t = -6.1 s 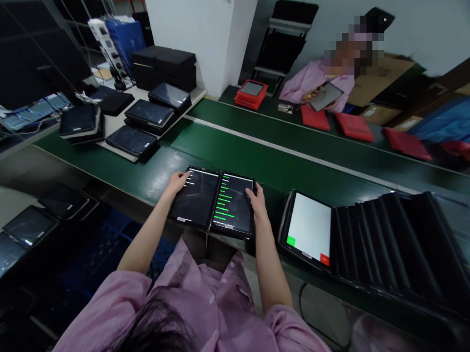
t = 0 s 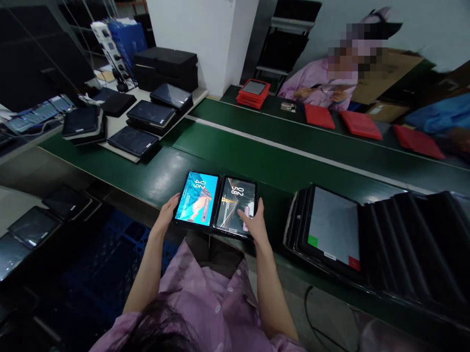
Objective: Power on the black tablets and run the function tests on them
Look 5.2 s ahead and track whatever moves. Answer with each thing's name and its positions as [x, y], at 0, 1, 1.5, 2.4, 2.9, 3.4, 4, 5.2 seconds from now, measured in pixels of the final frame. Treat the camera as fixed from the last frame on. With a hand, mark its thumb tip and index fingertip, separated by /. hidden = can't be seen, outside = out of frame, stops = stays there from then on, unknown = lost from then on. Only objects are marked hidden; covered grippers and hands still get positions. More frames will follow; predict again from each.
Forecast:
left hand: [178, 197]/[182, 194] [174, 195]/[181, 198] [185, 220]/[179, 197] [186, 206]/[180, 197] [186, 205]/[180, 196] [183, 192]/[182, 189] [193, 196]/[183, 189] [170, 186]/[181, 191]
right hand: [239, 211]/[259, 197] [257, 211]/[259, 202] [241, 227]/[254, 207] [242, 220]/[255, 207] [241, 217]/[255, 207] [235, 224]/[257, 205] [238, 216]/[258, 201] [248, 205]/[253, 192]

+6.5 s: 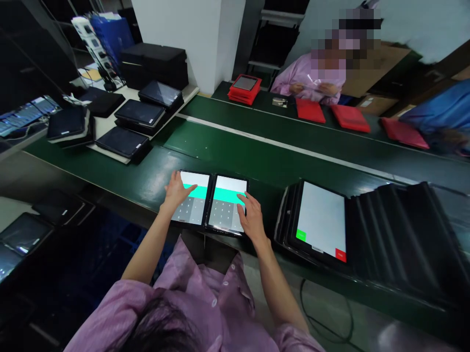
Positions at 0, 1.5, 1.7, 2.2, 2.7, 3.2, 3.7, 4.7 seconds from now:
left hand: [194, 185]/[179, 171] [182, 193]/[176, 183] [185, 196]/[176, 184] [186, 189]/[177, 179] [204, 186]/[185, 172] [205, 189]/[187, 171] [171, 175]/[174, 177] [178, 177]/[178, 177]
right hand: [239, 205]/[236, 195] [227, 211]/[223, 203] [224, 212]/[220, 204] [238, 207]/[236, 198] [240, 205]/[239, 198] [238, 206]/[236, 198] [245, 198]/[251, 189] [246, 186]/[248, 176]

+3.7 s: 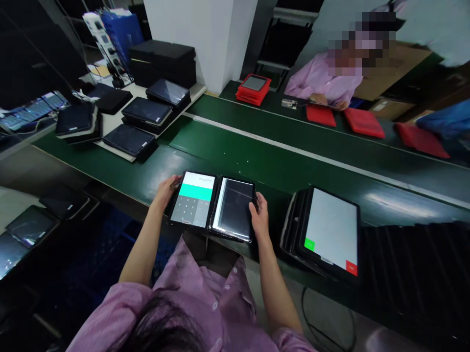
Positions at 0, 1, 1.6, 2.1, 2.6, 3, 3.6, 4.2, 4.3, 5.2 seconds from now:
left hand: [176, 174]/[178, 177] [183, 177]/[182, 177] [186, 178]/[184, 179] [184, 178]/[183, 179] [184, 178]/[183, 179] [184, 177]/[183, 179] [194, 173]/[194, 169] [220, 183]/[220, 182] unknown
right hand: [251, 202]/[257, 192] [251, 189]/[254, 178] [253, 190]/[254, 179] [254, 191]/[254, 180] [253, 191]/[254, 180] [249, 192]/[255, 179] [251, 189]/[255, 179] stops

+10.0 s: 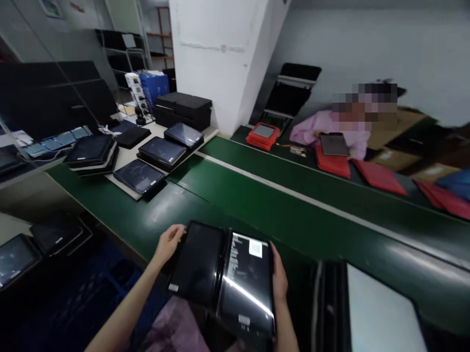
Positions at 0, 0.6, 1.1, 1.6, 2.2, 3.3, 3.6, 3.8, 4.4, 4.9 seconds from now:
black tablet: hidden [240, 268] [239, 269] [240, 271] [242, 273] [241, 276] [240, 273] [240, 274] [389, 325] [409, 342]
left hand: [179, 226]/[181, 232] [178, 240]/[179, 239] [174, 240]/[176, 238] [176, 238]/[178, 237] [176, 239]/[179, 238] [205, 262]/[208, 256] [210, 262]/[214, 260] [210, 262]/[214, 260] [217, 269]/[218, 269] [217, 272]/[218, 270]

